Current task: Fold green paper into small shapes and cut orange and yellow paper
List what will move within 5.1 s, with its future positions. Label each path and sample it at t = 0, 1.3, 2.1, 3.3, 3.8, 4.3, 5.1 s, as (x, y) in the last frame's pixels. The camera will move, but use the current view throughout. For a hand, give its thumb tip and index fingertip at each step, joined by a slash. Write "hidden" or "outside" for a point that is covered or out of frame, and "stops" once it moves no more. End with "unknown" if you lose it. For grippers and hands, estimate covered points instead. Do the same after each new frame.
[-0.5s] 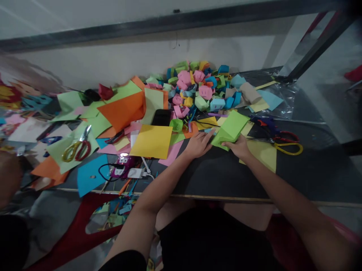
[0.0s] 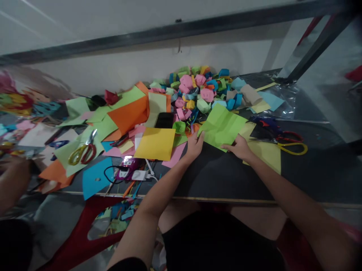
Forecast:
left hand: (204, 131)/(205, 136) (210, 142)/(216, 141) (210, 143)/(213, 140) (211, 143)/(213, 141) (211, 146)/(219, 144) (212, 146)/(219, 146) (220, 157)/(217, 148)
right hand: (219, 146)/(226, 137) (225, 151)/(220, 144) (227, 150)/(220, 144) (227, 138)/(223, 132) (225, 136)/(221, 130) (225, 137)/(221, 128) (214, 146)/(211, 134)

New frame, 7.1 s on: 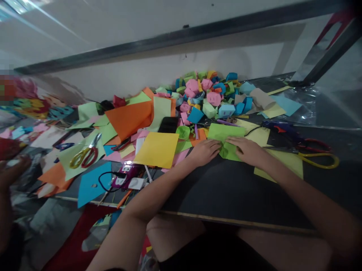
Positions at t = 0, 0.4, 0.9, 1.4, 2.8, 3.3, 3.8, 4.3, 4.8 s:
left hand: (220, 150)/(222, 147) (219, 152)/(223, 151) (219, 153)/(223, 151) (218, 153)/(223, 151) (222, 164)/(224, 156) (223, 169)/(224, 155) (218, 155)/(221, 148) (220, 157)/(220, 147) (214, 149)/(214, 145)
right hand: (234, 148)/(223, 140) (234, 144)/(224, 140) (235, 144)/(224, 140) (233, 145)/(225, 141) (232, 148)/(222, 142) (233, 147)/(225, 139) (226, 154)/(218, 151) (222, 153)/(219, 150) (218, 152)/(228, 149)

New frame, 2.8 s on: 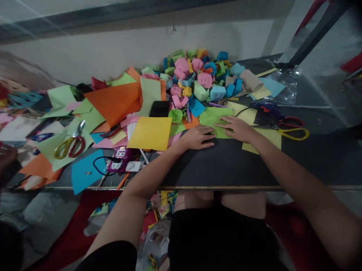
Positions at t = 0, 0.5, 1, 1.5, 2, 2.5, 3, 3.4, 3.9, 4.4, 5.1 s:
left hand: (214, 144)/(216, 137) (215, 148)/(216, 136) (211, 137)/(213, 131) (213, 138)/(212, 130) (207, 131)/(207, 128) (210, 136)/(213, 133) (209, 129)/(210, 128) (207, 130)/(205, 132) (209, 131)/(210, 129) (211, 135)/(211, 125) (211, 134)/(212, 128)
right hand: (223, 130)/(214, 125) (224, 129)/(216, 122) (218, 135)/(211, 133) (214, 135)/(211, 133) (210, 134)/(220, 131) (212, 133)/(219, 130) (217, 132)/(223, 135) (224, 135)/(220, 130) (225, 130)/(222, 132) (221, 129)/(224, 130) (221, 127)/(221, 118)

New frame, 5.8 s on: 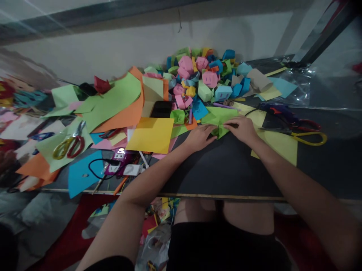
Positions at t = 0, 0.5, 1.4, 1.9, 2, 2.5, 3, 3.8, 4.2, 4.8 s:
left hand: (216, 137)/(217, 128) (216, 137)/(220, 134) (224, 149)/(219, 134) (224, 149)/(220, 133) (224, 149)/(221, 133) (221, 145)/(219, 132) (215, 135)/(217, 129) stops
right hand: (223, 125)/(222, 126) (223, 125)/(221, 127) (221, 131)/(216, 128) (229, 140)/(226, 129) (230, 139)/(227, 129) (225, 137)/(218, 127) (220, 130)/(215, 127) (219, 132)/(213, 124) stops

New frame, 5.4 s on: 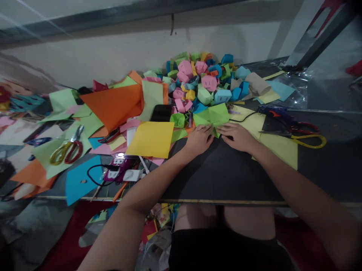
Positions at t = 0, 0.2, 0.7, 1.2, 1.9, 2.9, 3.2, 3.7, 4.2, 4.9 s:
bright green creased paper: (212, 119) (212, 119) (213, 118) (214, 117) (215, 120) (222, 123) (221, 125) stops
right hand: (222, 135)/(213, 132) (221, 136)/(212, 131) (220, 138)/(213, 131) (208, 151)/(210, 133) (221, 140)/(215, 131) (219, 145)/(212, 136) (221, 140)/(216, 135) (226, 141)/(219, 138) (224, 146)/(221, 137) (226, 147)/(222, 137)

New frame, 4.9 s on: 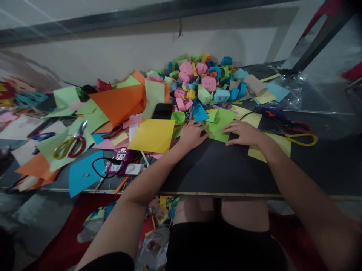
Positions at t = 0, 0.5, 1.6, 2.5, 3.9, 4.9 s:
left hand: (209, 134)/(208, 126) (209, 133)/(207, 126) (207, 132)/(206, 128) (212, 138)/(215, 138) unknown
right hand: (224, 144)/(220, 135) (223, 141)/(221, 137) (230, 135)/(220, 137) (221, 130)/(219, 124) (219, 131)/(217, 128) (217, 135)/(214, 125)

